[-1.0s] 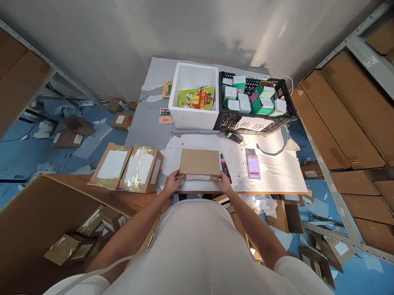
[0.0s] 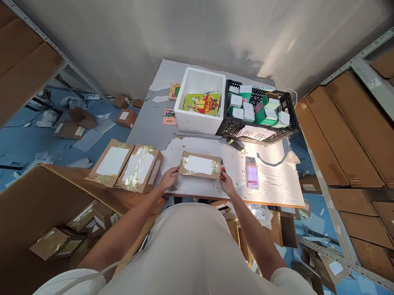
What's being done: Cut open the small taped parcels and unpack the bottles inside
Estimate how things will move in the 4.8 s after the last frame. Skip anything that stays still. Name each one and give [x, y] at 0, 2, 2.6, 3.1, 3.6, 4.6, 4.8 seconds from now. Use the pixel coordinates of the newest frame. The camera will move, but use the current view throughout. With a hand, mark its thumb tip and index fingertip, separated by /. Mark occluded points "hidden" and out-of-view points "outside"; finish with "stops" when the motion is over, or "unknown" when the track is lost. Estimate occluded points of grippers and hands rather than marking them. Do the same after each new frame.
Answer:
red and black utility knife: [223, 168] [223, 168] [223, 170] [190, 151] [165, 151] [194, 152] [207, 157]
left hand: [178, 174]/[182, 167] [184, 176]/[181, 171] [185, 168]/[176, 162] [189, 177]/[194, 171] stops

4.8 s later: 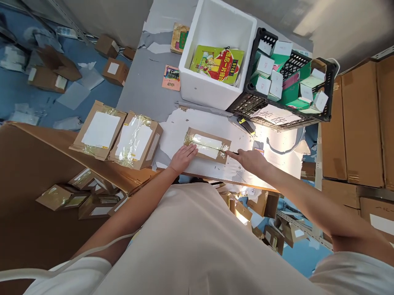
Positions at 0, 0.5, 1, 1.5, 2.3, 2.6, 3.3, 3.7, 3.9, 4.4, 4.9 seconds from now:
red and black utility knife: [234, 154] [256, 168] [240, 162] [239, 160] [242, 157] [238, 156] [243, 166] [239, 168] [247, 175] [227, 145] [216, 175]
left hand: [191, 155]/[199, 151] [194, 155]/[200, 150] [207, 159]/[208, 132] [207, 158]/[208, 131] [208, 157]/[209, 132] [208, 156]/[209, 132] [208, 156]/[208, 132] [208, 157]/[209, 132] [211, 156]/[207, 130] [194, 150]/[197, 142] [210, 131]/[216, 122]
right hand: [247, 159]/[227, 151] [264, 175]/[251, 162] [240, 163]/[240, 153] [240, 163]/[238, 152] [243, 161]/[240, 149] [238, 163]/[236, 149] [238, 166]/[235, 152] [237, 170]/[234, 157] [243, 174]/[244, 162] [224, 145]/[223, 142] [216, 173]/[213, 171]

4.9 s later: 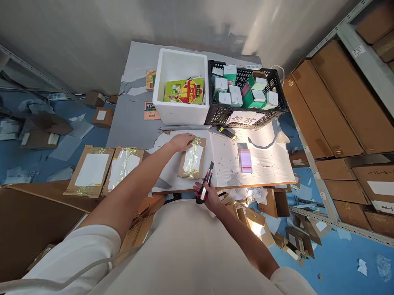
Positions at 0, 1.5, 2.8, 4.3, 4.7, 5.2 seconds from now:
red and black utility knife: [206, 183] [223, 162] [226, 160] [215, 169] [217, 156] [215, 156]
left hand: [191, 145]/[195, 136] [194, 169]/[189, 144] [189, 167]/[169, 149] [175, 177]/[174, 171] [176, 168]/[173, 161] [180, 173]/[183, 169]
right hand: [205, 181]/[204, 180] [221, 165]/[223, 153] [221, 166]/[223, 161] [209, 176]/[212, 172] [211, 159]/[215, 161] [212, 160]/[215, 162]

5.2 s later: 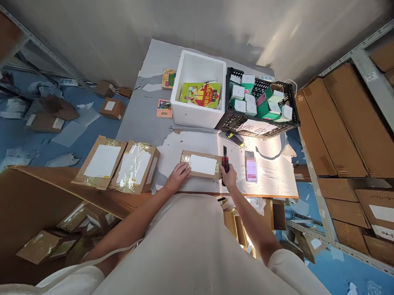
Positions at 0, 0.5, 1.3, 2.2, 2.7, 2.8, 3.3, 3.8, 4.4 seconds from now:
red and black utility knife: [225, 162] [199, 163] [203, 164] [239, 177] [230, 179] [230, 180] [226, 178] [227, 183] [219, 158]
left hand: [190, 175]/[193, 171] [190, 176]/[193, 171] [190, 175]/[193, 170] [191, 176]/[193, 161] [190, 179]/[195, 150] [190, 178]/[195, 150] [192, 175]/[195, 150] [192, 176]/[195, 150] [195, 170]/[188, 159]
right hand: [222, 166]/[224, 168] [207, 168]/[192, 162] [209, 169]/[197, 164] [242, 186]/[240, 170] [231, 184]/[231, 172] [231, 183]/[231, 171] [229, 184]/[227, 172] [231, 194]/[230, 180] [217, 160]/[219, 159]

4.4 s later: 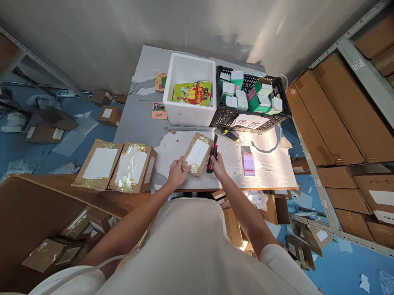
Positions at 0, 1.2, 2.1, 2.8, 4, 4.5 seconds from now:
small taped cardboard parcel: [198, 154] [195, 156] [197, 162] stops
red and black utility knife: [213, 153] [220, 165] [223, 172] [221, 167] [220, 177] [231, 172]
left hand: [191, 166]/[184, 156] [181, 150]/[177, 145] [194, 175]/[190, 153] [195, 175]/[191, 154] [195, 172]/[190, 153] [190, 165]/[184, 150]
right hand: [212, 155]/[213, 154] [220, 164]/[219, 163] [223, 174]/[224, 164] [223, 173]/[222, 162] [223, 187]/[221, 173] [232, 182]/[236, 171]

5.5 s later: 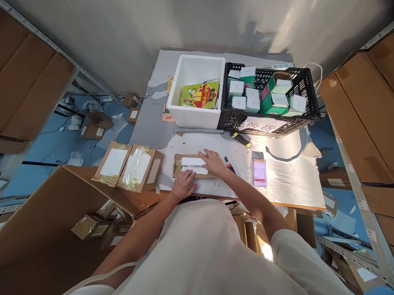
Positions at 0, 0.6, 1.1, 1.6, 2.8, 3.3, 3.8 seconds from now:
left hand: [195, 185]/[196, 173] [193, 189]/[196, 174] [177, 183]/[183, 151] [176, 179]/[183, 150] [171, 172]/[181, 166] [172, 178]/[181, 177] [183, 185]/[178, 163]
right hand: [202, 167]/[199, 154] [204, 147]/[205, 148] [209, 168]/[204, 165] [208, 184]/[204, 179] [221, 169]/[215, 165] [182, 161]/[182, 162] [181, 165]/[182, 164]

